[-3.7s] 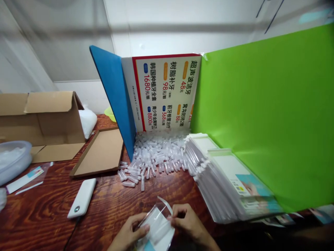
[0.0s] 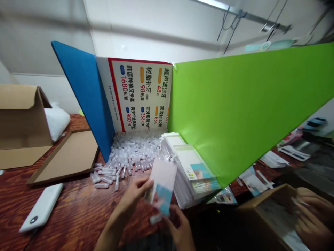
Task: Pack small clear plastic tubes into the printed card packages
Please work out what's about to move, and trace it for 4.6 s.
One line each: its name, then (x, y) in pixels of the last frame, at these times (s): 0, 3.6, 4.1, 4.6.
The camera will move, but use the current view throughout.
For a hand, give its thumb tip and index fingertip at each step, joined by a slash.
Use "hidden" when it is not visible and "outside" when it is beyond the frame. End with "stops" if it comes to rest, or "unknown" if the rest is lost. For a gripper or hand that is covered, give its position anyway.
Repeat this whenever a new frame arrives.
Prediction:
printed card package in clear sleeve: (162, 187) (126, 239) hidden hidden
left hand: (155, 180)/(156, 191) (115, 229)/(121, 228) (164, 200)/(166, 197) (111, 223)/(113, 214)
right hand: (162, 214)/(162, 210) (127, 235)/(124, 232) unknown

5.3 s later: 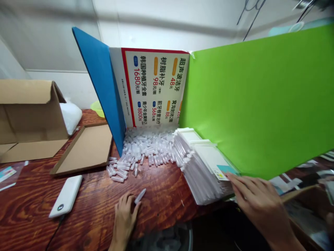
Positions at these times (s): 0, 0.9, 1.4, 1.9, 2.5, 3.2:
printed card package in clear sleeve: (215, 162) (116, 212) (130, 212) (126, 213) (122, 229) outside
small clear plastic tube: (140, 196) (141, 188) (141, 199) hidden hidden hidden
small clear plastic tube: hidden (136, 169) (136, 169) (136, 169) (135, 203) hidden
left hand: (138, 201)/(136, 197) (116, 214)/(119, 214) (126, 220)/(134, 206) (122, 211)/(129, 206) (121, 216)/(127, 213) outside/(148, 239)
right hand: (235, 185)/(226, 173) (148, 189)/(141, 188) (148, 193)/(141, 195) (139, 179)/(133, 180) (138, 200)/(133, 199) (153, 228)/(154, 233)

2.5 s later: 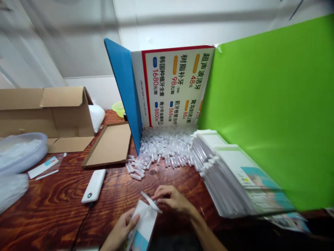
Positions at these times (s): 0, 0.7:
printed card package in clear sleeve: (141, 227) outside
left hand: (141, 214)/(146, 211) outside/(167, 243)
right hand: (157, 202)/(152, 199) (172, 233)/(173, 238)

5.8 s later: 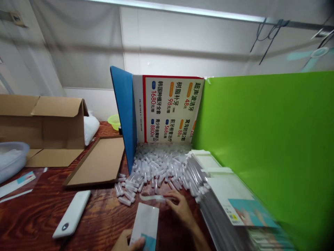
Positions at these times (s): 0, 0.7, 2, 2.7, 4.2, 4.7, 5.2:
printed card package in clear sleeve: (145, 227) outside outside outside outside hidden hidden
printed card package in clear sleeve: (240, 201) (240, 201) (240, 201) (240, 201) (240, 201) (240, 201) (249, 213)
small clear plastic tube: (161, 199) (159, 235) hidden hidden hidden hidden hidden
left hand: (144, 238)/(142, 244) outside outside outside unknown
right hand: (165, 198)/(163, 196) (166, 229)/(162, 221) outside outside/(167, 240) outside outside (252, 250)/(240, 235)

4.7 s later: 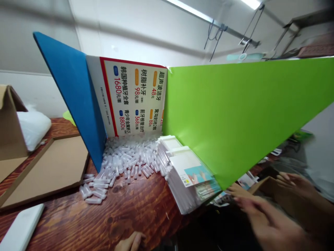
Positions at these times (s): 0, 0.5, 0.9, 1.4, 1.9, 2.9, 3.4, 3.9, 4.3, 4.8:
printed card package in clear sleeve: (190, 168) (195, 175) (164, 196) (163, 186) (185, 168) (116, 250) (106, 243) (98, 237) (97, 240) (106, 247)
printed card package in clear sleeve: hidden hidden (179, 187) (173, 181) (191, 163) stops
small clear plastic tube: hidden hidden hidden hidden hidden hidden hidden hidden (120, 192) (119, 212)
right hand: (236, 196)/(233, 192) (196, 200)/(188, 192) (175, 218)/(166, 214) (183, 215)/(181, 207) unknown

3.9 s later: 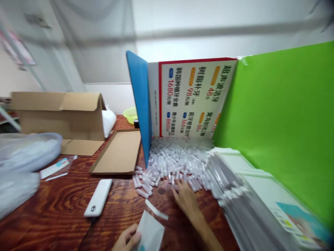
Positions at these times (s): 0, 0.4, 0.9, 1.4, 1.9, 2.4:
printed card package in clear sleeve: (148, 233) (147, 236) (154, 249) (155, 250) outside outside
small clear plastic tube: hidden (167, 197) (169, 221) hidden hidden hidden
small clear plastic tube: hidden hidden hidden hidden (179, 189) (169, 205)
left hand: (140, 233)/(146, 232) (142, 249)/(141, 235) (152, 250)/(152, 244) (149, 242)/(151, 246) (145, 237)/(149, 239) (143, 243)/(147, 246)
right hand: (175, 189)/(174, 184) (172, 198)/(170, 197) (175, 217)/(174, 215) (174, 196)/(173, 200) (188, 189)/(187, 186) (176, 208)/(173, 206)

